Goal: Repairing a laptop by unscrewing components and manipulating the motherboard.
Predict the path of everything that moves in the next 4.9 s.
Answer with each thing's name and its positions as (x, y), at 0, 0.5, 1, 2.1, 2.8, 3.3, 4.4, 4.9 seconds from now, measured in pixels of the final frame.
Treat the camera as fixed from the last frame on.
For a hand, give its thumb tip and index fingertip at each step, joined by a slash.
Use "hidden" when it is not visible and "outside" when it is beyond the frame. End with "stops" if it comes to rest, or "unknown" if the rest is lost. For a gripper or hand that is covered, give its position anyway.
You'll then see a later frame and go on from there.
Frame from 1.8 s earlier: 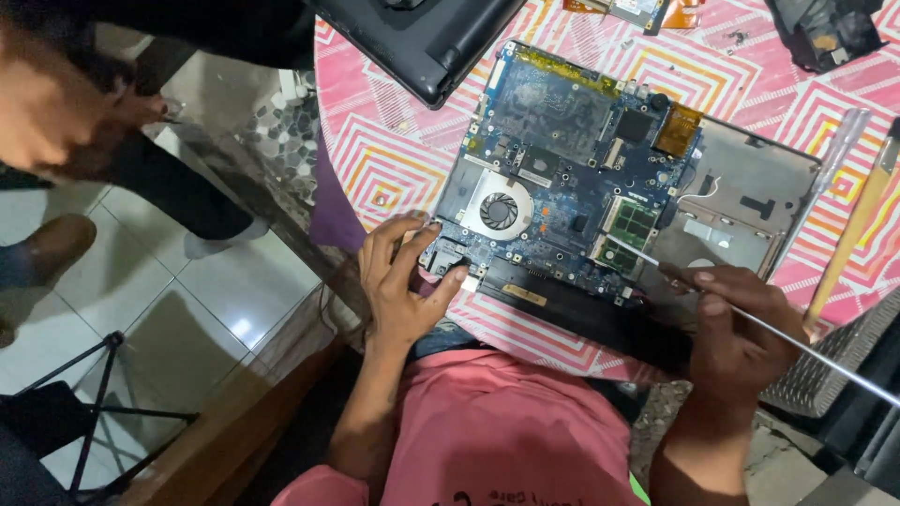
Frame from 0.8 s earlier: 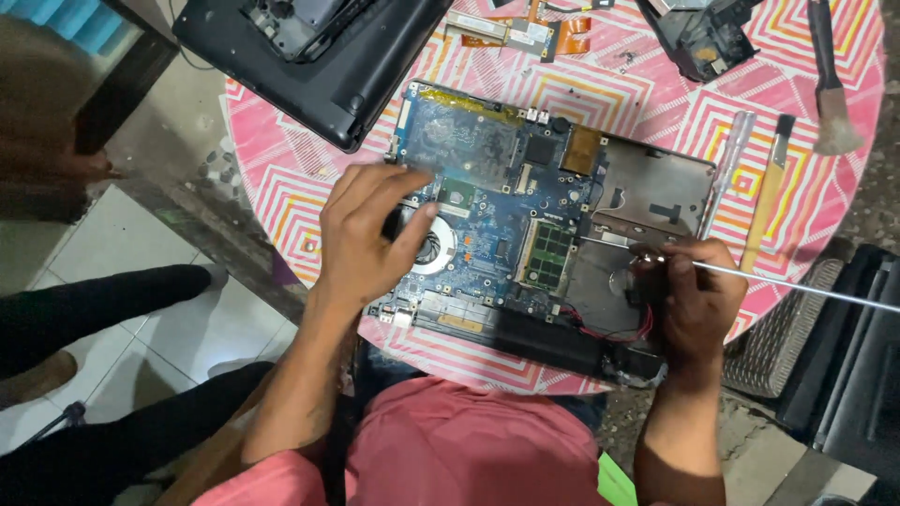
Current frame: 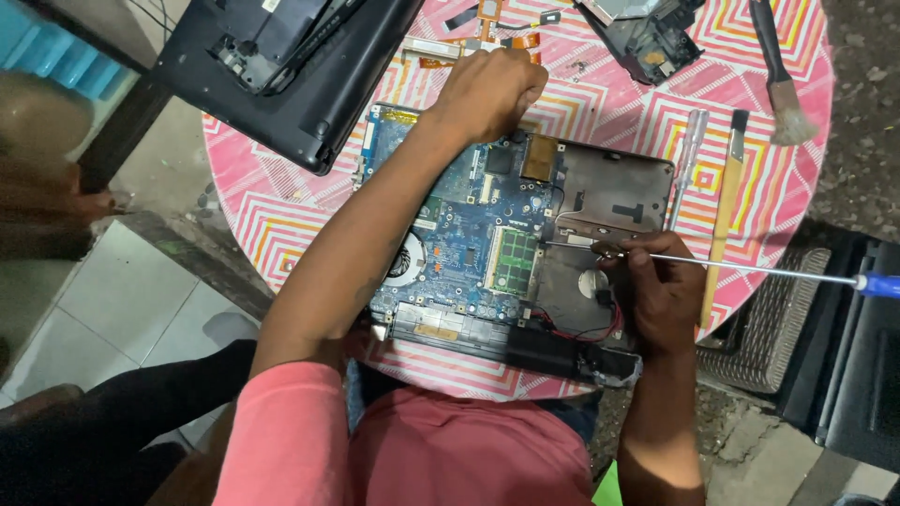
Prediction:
long screwdriver with blue handle: (738, 267) (735, 265) (728, 245) (594, 190) (601, 192) (603, 191) (608, 194) (684, 187)
black plastic laptop cover with white label: (281, 28) (281, 28) (281, 28) outside outside (342, 0) outside (290, 37)
left hand: (485, 97)/(512, 109) (468, 115)/(472, 121) (400, 158)/(403, 166) (308, 93)/(315, 91) (351, 62)/(343, 64) (370, 83)/(365, 88) (304, 73)/(307, 91) (283, 80)/(291, 87)
right hand: (633, 249)/(627, 251) (634, 247)/(626, 248) (645, 244)/(633, 255) (585, 251)/(616, 281) (590, 254)/(611, 288) (593, 256)/(613, 291) (598, 256)/(613, 288) (658, 258)/(649, 287)

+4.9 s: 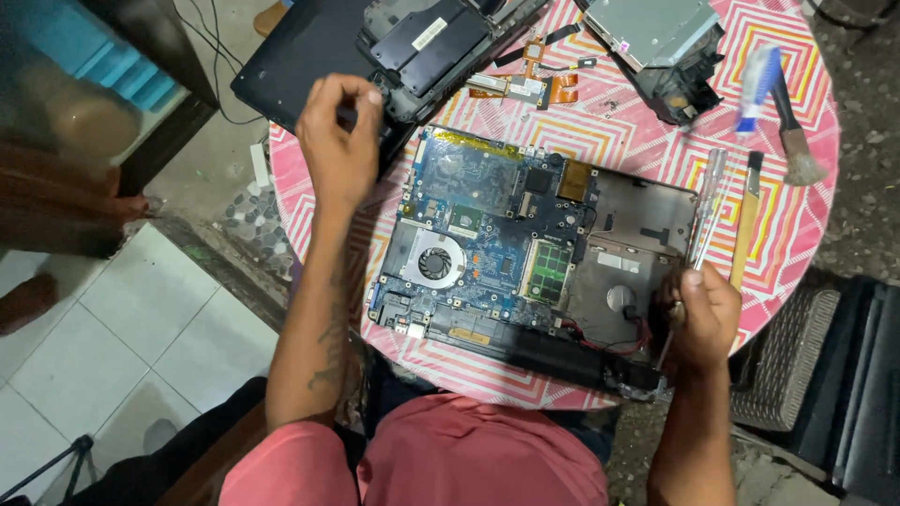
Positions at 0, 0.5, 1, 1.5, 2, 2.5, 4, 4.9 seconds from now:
long screwdriver with blue handle: (714, 211) (730, 313) (726, 331) (708, 299) (667, 252) (679, 262) (447, 101) (383, 84)
tiny screw: hidden (520, 319) (514, 295) (529, 301) (502, 286) (509, 291) hidden hidden
left hand: (367, 94)/(373, 100) (502, 304)/(512, 299) (507, 292)/(513, 290) (522, 300)/(523, 296) (503, 295)/(501, 279) (476, 294)/(472, 274) (395, 223)/(399, 209) (384, 130)/(388, 115)
right hand: (689, 273)/(679, 302) (673, 315)/(647, 310) (643, 317)/(621, 313) (648, 295)/(634, 298) (605, 260)/(592, 269) (627, 264)/(613, 273) (406, 160)/(421, 168) (406, 171)/(405, 144)

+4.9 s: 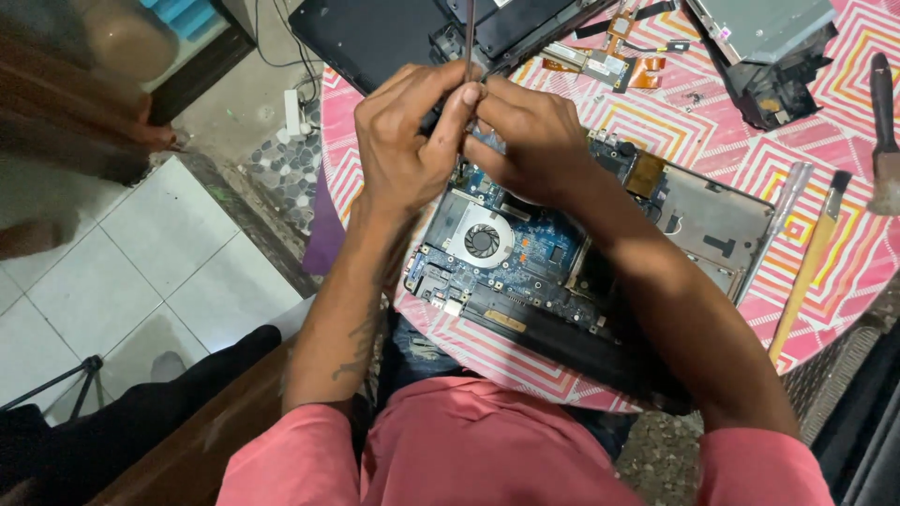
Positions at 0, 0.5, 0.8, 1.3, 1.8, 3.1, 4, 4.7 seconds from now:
long screwdriver with blue handle: (470, 35) (465, 44) (471, 46) (477, 52) (494, 45) (748, 110) (755, 163) (805, 253)
left hand: (471, 86)/(476, 70) (460, 85)/(487, 51) (468, 79)/(473, 71) (472, 89)/(499, 81) (427, 87)/(445, 62) (540, 198)/(535, 196) (558, 212)/(560, 223) (596, 255)/(600, 259)
right hand: (469, 138)/(473, 108) (462, 134)/(475, 133) (458, 130)/(480, 127) (461, 139)/(488, 136) (466, 118)/(478, 123) (565, 168)/(548, 194) (577, 199)/(575, 213) (617, 253)/(612, 267)

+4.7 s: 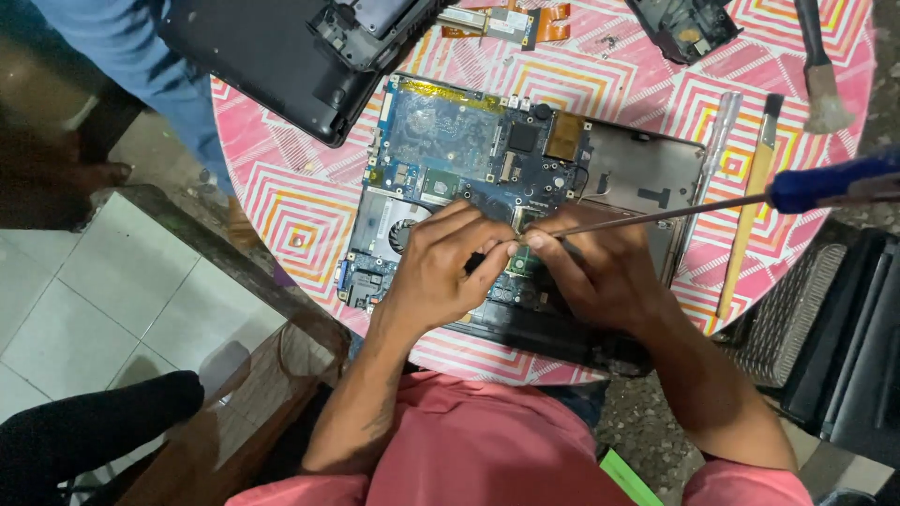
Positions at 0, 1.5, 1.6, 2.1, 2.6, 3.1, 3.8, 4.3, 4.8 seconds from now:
long screwdriver with blue handle: (717, 205) (738, 205) (738, 212) (735, 210) (738, 219) (738, 237) (745, 231) (633, 22) outside
tiny screw: hidden (467, 237) (473, 240) (480, 235) (477, 234) (481, 234) (528, 244) (439, 126) (360, 76)
left hand: (513, 239)/(520, 242) (460, 239)/(458, 228) (461, 242)/(460, 231) (475, 244)/(470, 235) (474, 244)/(470, 233) (475, 242)/(471, 231) (515, 271)/(514, 216) (373, 125)/(382, 111) (399, 134)/(392, 121)
right hand: (530, 235)/(533, 249) (643, 217)/(615, 215) (643, 221)/(613, 219) (629, 215)/(604, 213) (633, 220)/(607, 214) (631, 237)/(606, 223) (689, 233)/(661, 226) (542, 52)/(529, 71) (380, 8)/(404, 33)

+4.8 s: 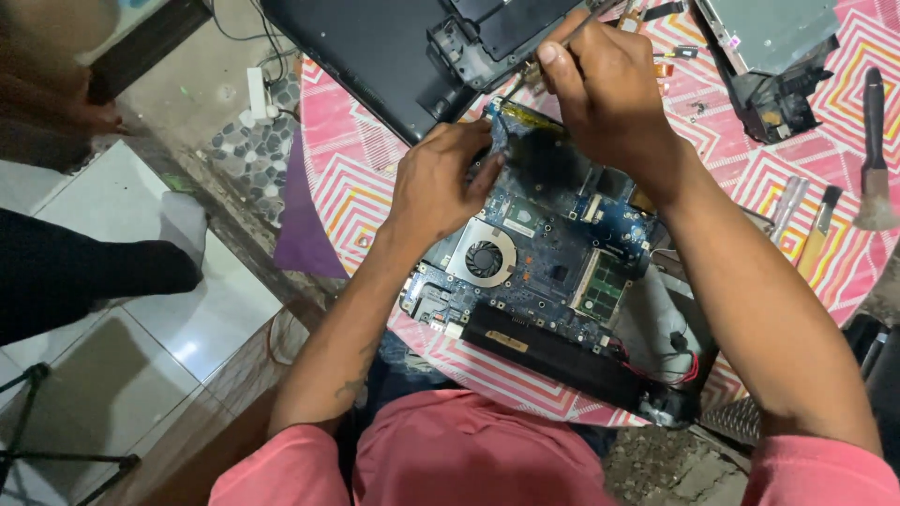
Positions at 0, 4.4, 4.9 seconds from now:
long screwdriver with blue handle: (591, 17) outside outside
right hand: (550, 46)/(556, 71) (600, 12)/outside unknown

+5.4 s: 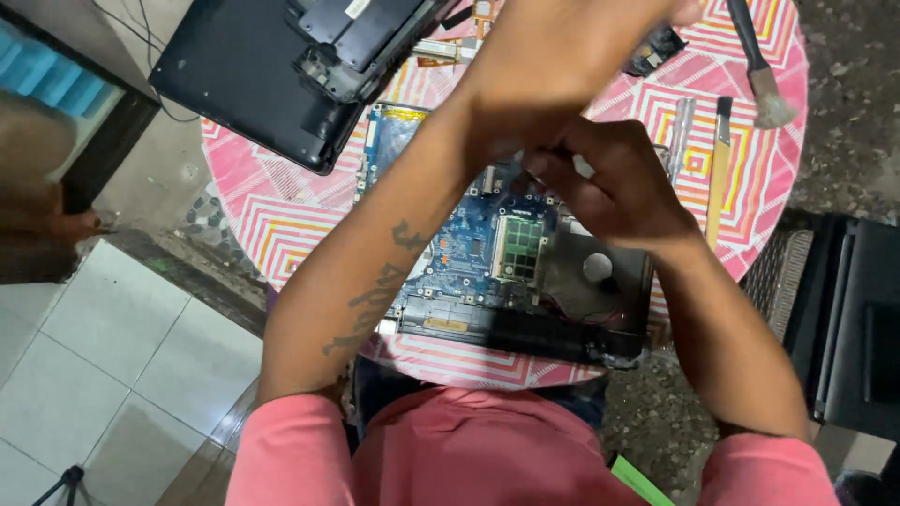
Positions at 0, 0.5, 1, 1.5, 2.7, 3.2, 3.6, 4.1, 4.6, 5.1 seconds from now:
long screwdriver with blue handle: (570, 126) (766, 239) (758, 234) (756, 215) (753, 195) (747, 179) (755, 178) (758, 175) (747, 186) (742, 187)
copper heat pipe with heatsink: (471, 35) (471, 35) (471, 35) (471, 35) (471, 35) (471, 35) (493, 22) (487, 21) (514, 33) (408, 151)
left hand: (661, 39)/(676, 29) (499, 259)/(500, 206) (508, 256)/(504, 211) (507, 254)/(503, 208) (494, 244)/(493, 228) (501, 237)/(498, 212) (469, 74)/(484, 59) (443, 79)/(469, 53) (473, 78)/(496, 51) (374, 196)/(383, 173)
right hand: (530, 160)/(528, 164) (688, 221)/(672, 225) (681, 217)/(664, 223) (682, 212)/(671, 223) (684, 217)/(661, 236) (686, 219)/(661, 241) (683, 216)/(663, 239) stops

